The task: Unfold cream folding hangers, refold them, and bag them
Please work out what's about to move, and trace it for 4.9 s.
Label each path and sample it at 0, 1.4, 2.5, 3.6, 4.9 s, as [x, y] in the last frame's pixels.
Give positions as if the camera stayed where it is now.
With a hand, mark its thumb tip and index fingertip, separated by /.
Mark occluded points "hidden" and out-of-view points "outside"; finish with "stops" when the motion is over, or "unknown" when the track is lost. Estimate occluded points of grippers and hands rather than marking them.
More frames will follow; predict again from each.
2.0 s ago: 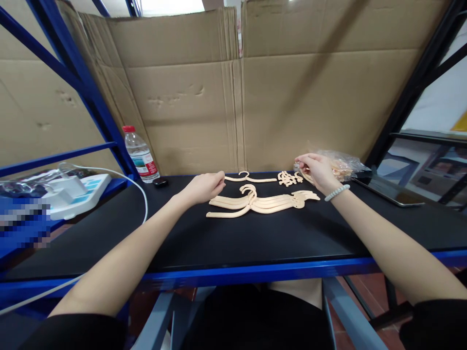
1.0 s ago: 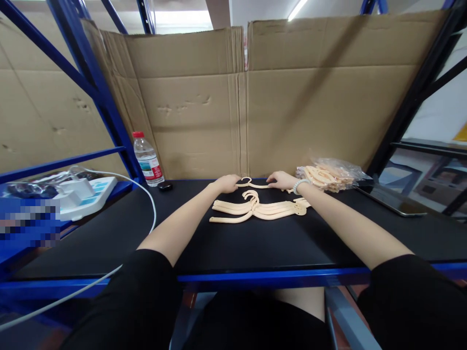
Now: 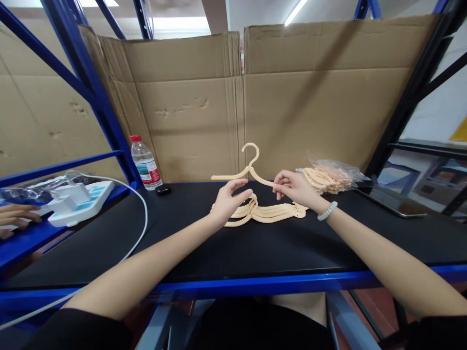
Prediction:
cream folding hanger: [250, 168] [242, 182] [241, 181] [236, 179] [242, 186]
cream hanger end piece: hidden [287, 186] [277, 171] [289, 175] [284, 180]
left hand: [252, 191]/[248, 183] [245, 183]/[245, 181] [243, 183]/[245, 180] [239, 181]/[240, 179] [247, 189]/[248, 186]
right hand: [271, 187]/[277, 185] [286, 193]/[286, 194] [280, 176]/[280, 177] [276, 185]/[279, 182] [278, 190]/[284, 188]

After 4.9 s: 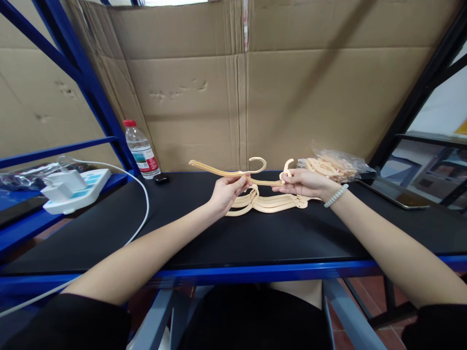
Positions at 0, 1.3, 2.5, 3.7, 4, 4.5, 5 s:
cream folding hanger: [243, 175] [237, 172] [253, 185] [254, 195] stops
cream hanger end piece: [287, 170] [291, 172] [308, 174] [306, 193] stops
left hand: [248, 178]/[249, 175] [241, 173]/[244, 174] [221, 190]/[219, 185] [214, 215]/[214, 212] [215, 216]/[216, 210] [259, 216]/[250, 196] [262, 218]/[249, 196]
right hand: [280, 180]/[286, 178] [285, 166]/[290, 169] [312, 176]/[313, 175] [315, 202]/[317, 200] [309, 191]/[311, 190] [269, 200]/[266, 186] [257, 214]/[263, 192]

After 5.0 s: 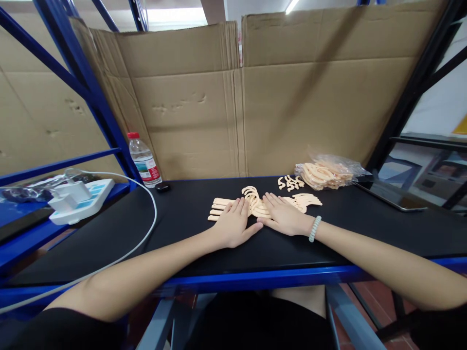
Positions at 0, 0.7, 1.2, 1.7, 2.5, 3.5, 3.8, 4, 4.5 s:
cream folding hanger: [253, 198] [256, 193] [258, 190] [256, 190] [255, 186] stops
cream folding hanger: [252, 213] [256, 204] [257, 202] [256, 201] [256, 196] stops
cream folding hanger: [253, 208] [256, 200] [257, 198] [257, 197] [256, 192] stops
cream folding hanger: [253, 203] [256, 197] [257, 194] [257, 193] [256, 189] stops
cream hanger end piece: hidden hidden hidden hidden hidden hidden hidden [278, 183] [273, 170]
left hand: [261, 224]/[249, 202] [264, 215]/[252, 195] [266, 212]/[253, 193] [266, 210]/[253, 192] [264, 205]/[252, 189] [248, 225]/[247, 226] stops
right hand: [257, 220]/[263, 197] [260, 210]/[265, 192] [262, 207]/[266, 190] [261, 205]/[265, 188] [259, 200]/[263, 186] [287, 173]/[289, 175] unknown

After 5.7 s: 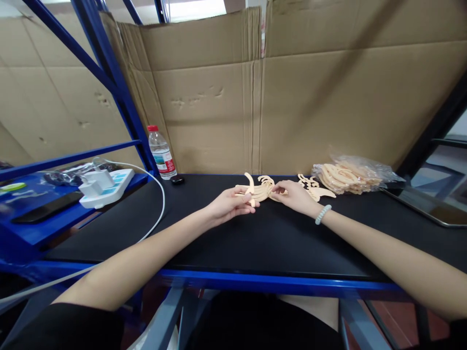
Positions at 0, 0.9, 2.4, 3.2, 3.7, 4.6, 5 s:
cream folding hanger: [269, 193] [276, 195] [296, 184] [297, 185] [300, 186] [305, 184] [307, 178]
cream hanger end piece: [251, 186] [222, 181] [227, 175] [228, 177] [230, 175] [223, 176] [221, 183]
left hand: [254, 196]/[252, 195] [238, 190]/[232, 187] [243, 189]/[237, 189] [244, 192]/[240, 195] [242, 190]/[235, 194] [243, 189]/[236, 191] [246, 191]/[238, 193]
right hand: [273, 195]/[273, 195] [274, 200]/[277, 190] [285, 190]/[280, 189] [284, 192]/[278, 191] [286, 192]/[280, 192] [280, 193]/[275, 194] [280, 186]/[280, 191]

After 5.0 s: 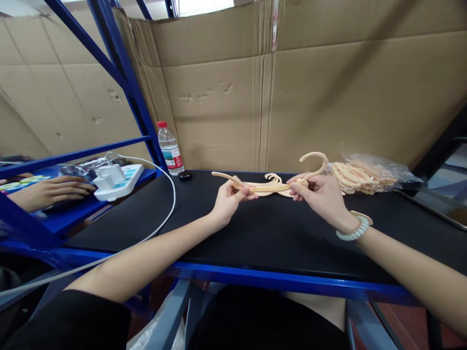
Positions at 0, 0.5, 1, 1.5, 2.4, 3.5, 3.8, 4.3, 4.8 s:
cream folding hanger: [317, 175] [313, 174] [303, 183] [288, 209] [285, 210] [284, 202] stops
cream hanger end piece: [228, 179] [235, 175] [242, 196] [246, 211] [232, 209] [228, 199] [229, 199] [231, 201] [234, 202]
left hand: [254, 187]/[246, 189] [240, 176]/[237, 174] [241, 185]/[242, 180] [251, 215]/[250, 217] [230, 209]/[228, 207] [219, 199]/[219, 197] [212, 192]/[213, 189] [220, 202]/[214, 201] [219, 203]/[215, 201]
right hand: [289, 183]/[289, 188] [294, 176]/[298, 180] [291, 186]/[296, 185] [284, 207]/[285, 193] [342, 206]/[328, 201] [358, 215]/[356, 207] [364, 205]/[360, 198] unknown

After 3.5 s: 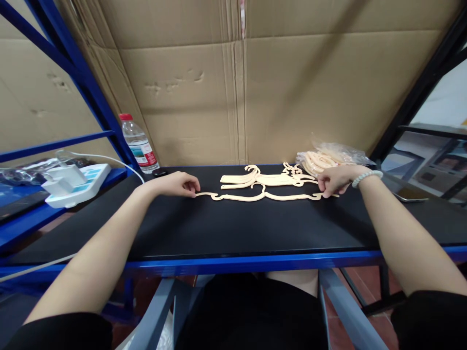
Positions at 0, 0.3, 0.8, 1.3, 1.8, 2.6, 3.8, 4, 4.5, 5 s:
cream folding hanger: [255, 181] [255, 181] [255, 181] [255, 181] [255, 181] [255, 181] [255, 181] [255, 181] [255, 181] [266, 161]
cream hanger end piece: hidden hidden hidden hidden hidden [295, 172] [225, 169] [213, 165] [210, 164] [205, 165]
left hand: [197, 196]/[198, 193] [189, 189]/[191, 186] [198, 199]/[192, 198] [198, 199]/[193, 199] [199, 192]/[193, 191] [212, 191]/[212, 190] [237, 180]/[234, 179] [226, 172]/[223, 172] [222, 171]/[219, 171] [219, 167]/[213, 170]
right hand: [325, 199]/[324, 192] [330, 189]/[327, 184] unknown

